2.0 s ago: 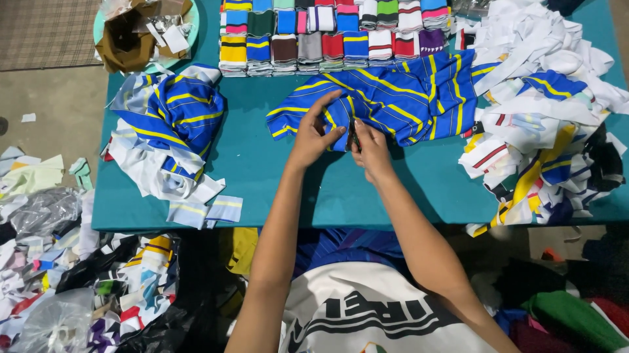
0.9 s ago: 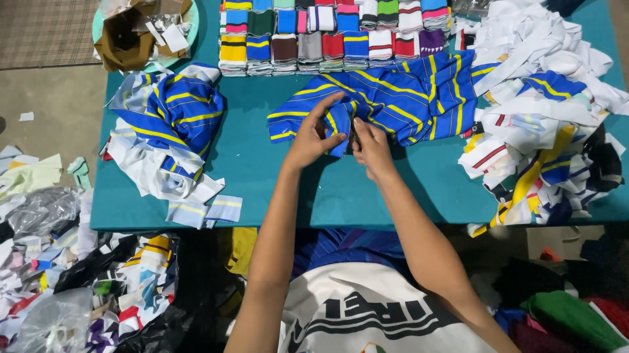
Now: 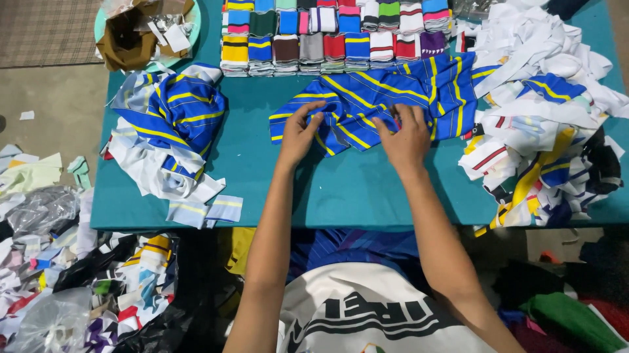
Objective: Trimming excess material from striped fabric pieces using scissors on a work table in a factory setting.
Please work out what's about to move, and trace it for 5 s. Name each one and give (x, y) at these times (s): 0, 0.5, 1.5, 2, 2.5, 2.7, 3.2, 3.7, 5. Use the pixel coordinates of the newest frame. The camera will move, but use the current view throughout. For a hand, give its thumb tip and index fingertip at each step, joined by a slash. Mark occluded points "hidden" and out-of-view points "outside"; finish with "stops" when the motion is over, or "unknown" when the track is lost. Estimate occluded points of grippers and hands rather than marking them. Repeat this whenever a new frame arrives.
blue fabric with yellow stripes: (381, 103) (387, 101) (381, 128) (389, 125) (386, 122) (386, 118) (387, 118) (385, 121) (391, 120)
small red-handled scissors: (396, 120) (428, 102) (424, 104) (376, 131) (373, 134) (374, 131) (379, 128) (381, 127) (350, 136)
left hand: (319, 114)/(325, 101) (310, 86)/(312, 59) (307, 111)/(318, 87) (333, 134)/(336, 113) (326, 132)/(334, 122) (321, 126)/(328, 115) (322, 120)/(324, 106) (336, 132)/(333, 103) (338, 120)/(327, 85)
right hand: (376, 120)/(393, 111) (413, 102)/(428, 85) (417, 104)/(417, 95) (369, 136)/(378, 124) (374, 140)/(377, 129) (375, 138)/(377, 127) (378, 134)/(380, 124) (381, 127)/(380, 119) (356, 123)/(347, 144)

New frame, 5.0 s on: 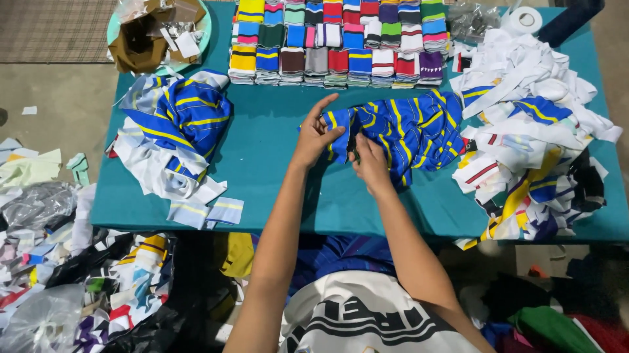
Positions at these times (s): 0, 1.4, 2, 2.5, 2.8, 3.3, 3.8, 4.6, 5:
small red-handled scissors: (353, 145) (361, 146) (361, 146) (365, 147) stops
left hand: (343, 129)/(334, 95) (352, 145)/(344, 99) (353, 144)/(345, 100) (356, 146)/(349, 100) (358, 147)/(352, 100) (358, 148)/(352, 102) (358, 153)/(356, 105) (359, 159)/(361, 110) (362, 165)/(367, 114)
right hand: (359, 133)/(350, 152) (365, 128)/(360, 152) (365, 129)/(360, 153) (369, 130)/(363, 156) (373, 133)/(366, 155) stops

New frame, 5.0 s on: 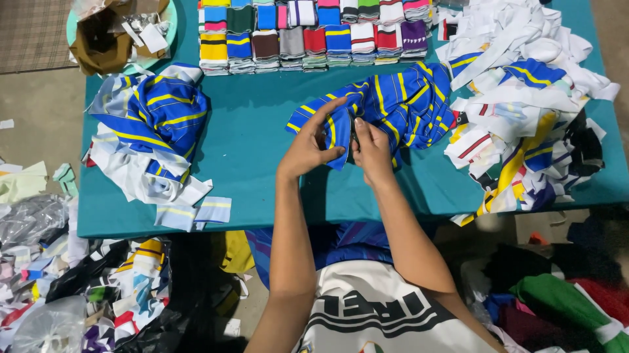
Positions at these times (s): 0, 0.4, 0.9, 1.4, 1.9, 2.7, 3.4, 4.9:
small red-handled scissors: (354, 134) (384, 128) (434, 122) (416, 123) (384, 126) (405, 125) (348, 141) (350, 139)
left hand: (347, 153)/(346, 99) (325, 124)/(325, 103) (304, 118)/(310, 95) (301, 108)/(310, 92) (313, 124)/(312, 110) (328, 127)/(328, 106) (333, 126)/(321, 93) (345, 136)/(330, 92)
right hand: (357, 118)/(351, 140) (367, 117)/(370, 122) (427, 121)/(429, 115) (410, 123)/(414, 118) (383, 132)/(385, 122) (392, 125)/(408, 111) (349, 125)/(347, 153) (351, 121)/(347, 143)

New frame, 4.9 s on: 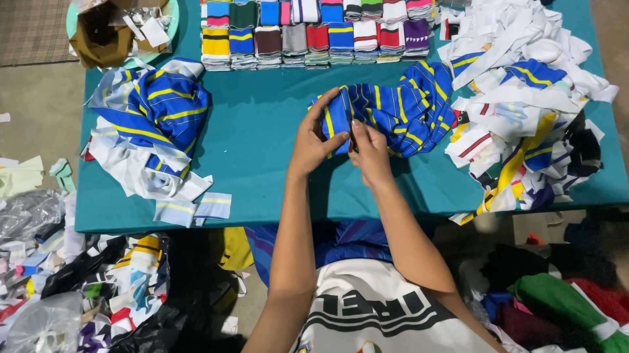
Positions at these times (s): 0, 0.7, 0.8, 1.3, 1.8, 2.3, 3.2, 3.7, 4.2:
small red-handled scissors: (353, 137) (354, 136) (354, 134) (356, 134) (358, 133) (358, 133) (359, 134) (357, 137) (415, 124)
left hand: (349, 134)/(334, 90) (349, 137)/(335, 91) (352, 140)/(340, 94) (352, 142)/(341, 94) (355, 148)/(348, 98) (353, 148)/(347, 98) (352, 153)/(346, 101) (339, 129)/(332, 96) (309, 124)/(313, 98)
right hand: (354, 120)/(350, 142) (357, 119)/(352, 140) (358, 118)/(354, 139) (360, 118)/(355, 139) (362, 117)/(356, 137) (361, 117)/(356, 137) (362, 117)/(357, 137) (361, 120)/(346, 136) (406, 125)/(412, 116)

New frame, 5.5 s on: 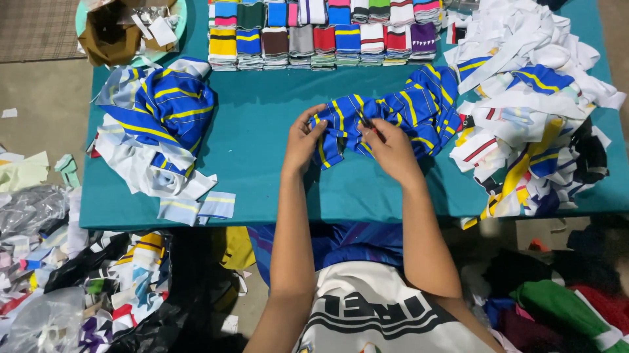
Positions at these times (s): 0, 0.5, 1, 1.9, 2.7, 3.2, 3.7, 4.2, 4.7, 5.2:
small red-handled scissors: (367, 123) (353, 144) (356, 141) (352, 139) (356, 138) (358, 138) stops
left hand: (327, 122)/(325, 102) (329, 109)/(319, 79) (346, 113)/(327, 78) (343, 117)/(321, 81) (344, 119)/(319, 79) (345, 126)/(322, 81) (347, 130)/(327, 82) (351, 138)/(333, 85) (353, 146)/(339, 90) (348, 139)/(332, 89)
right hand: (363, 129)/(359, 132) (355, 128)/(352, 147) (356, 121)/(348, 139) (353, 123)/(347, 142) (356, 122)/(352, 141) (357, 121)/(352, 140) stops

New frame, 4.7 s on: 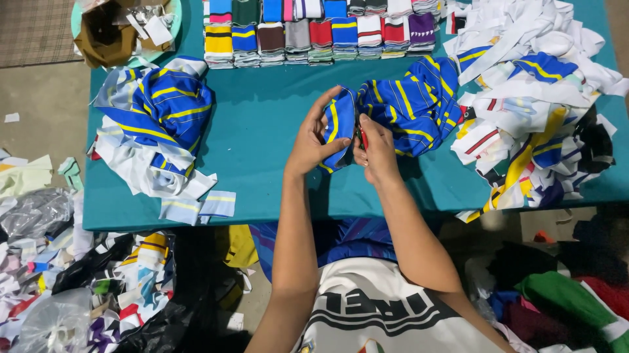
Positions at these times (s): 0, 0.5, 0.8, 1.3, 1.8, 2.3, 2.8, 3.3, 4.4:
small red-handled scissors: (361, 134) (360, 135) (385, 119) (395, 120) (346, 138) (351, 138) (351, 135) stops
left hand: (352, 143)/(335, 86) (346, 136)/(329, 85) (306, 110)/(308, 101) (312, 118)/(314, 94) (319, 116)/(318, 93) (330, 121)/(323, 89) (331, 121)/(324, 88) (337, 127)/(330, 90) (339, 129)/(327, 88)
right hand: (361, 116)/(357, 137) (359, 115)/(354, 133) (367, 121)/(384, 110) (382, 113)/(389, 107) (350, 127)/(339, 145) (352, 118)/(349, 143) (350, 122)/(344, 142) (350, 116)/(350, 145) (351, 118)/(350, 143)

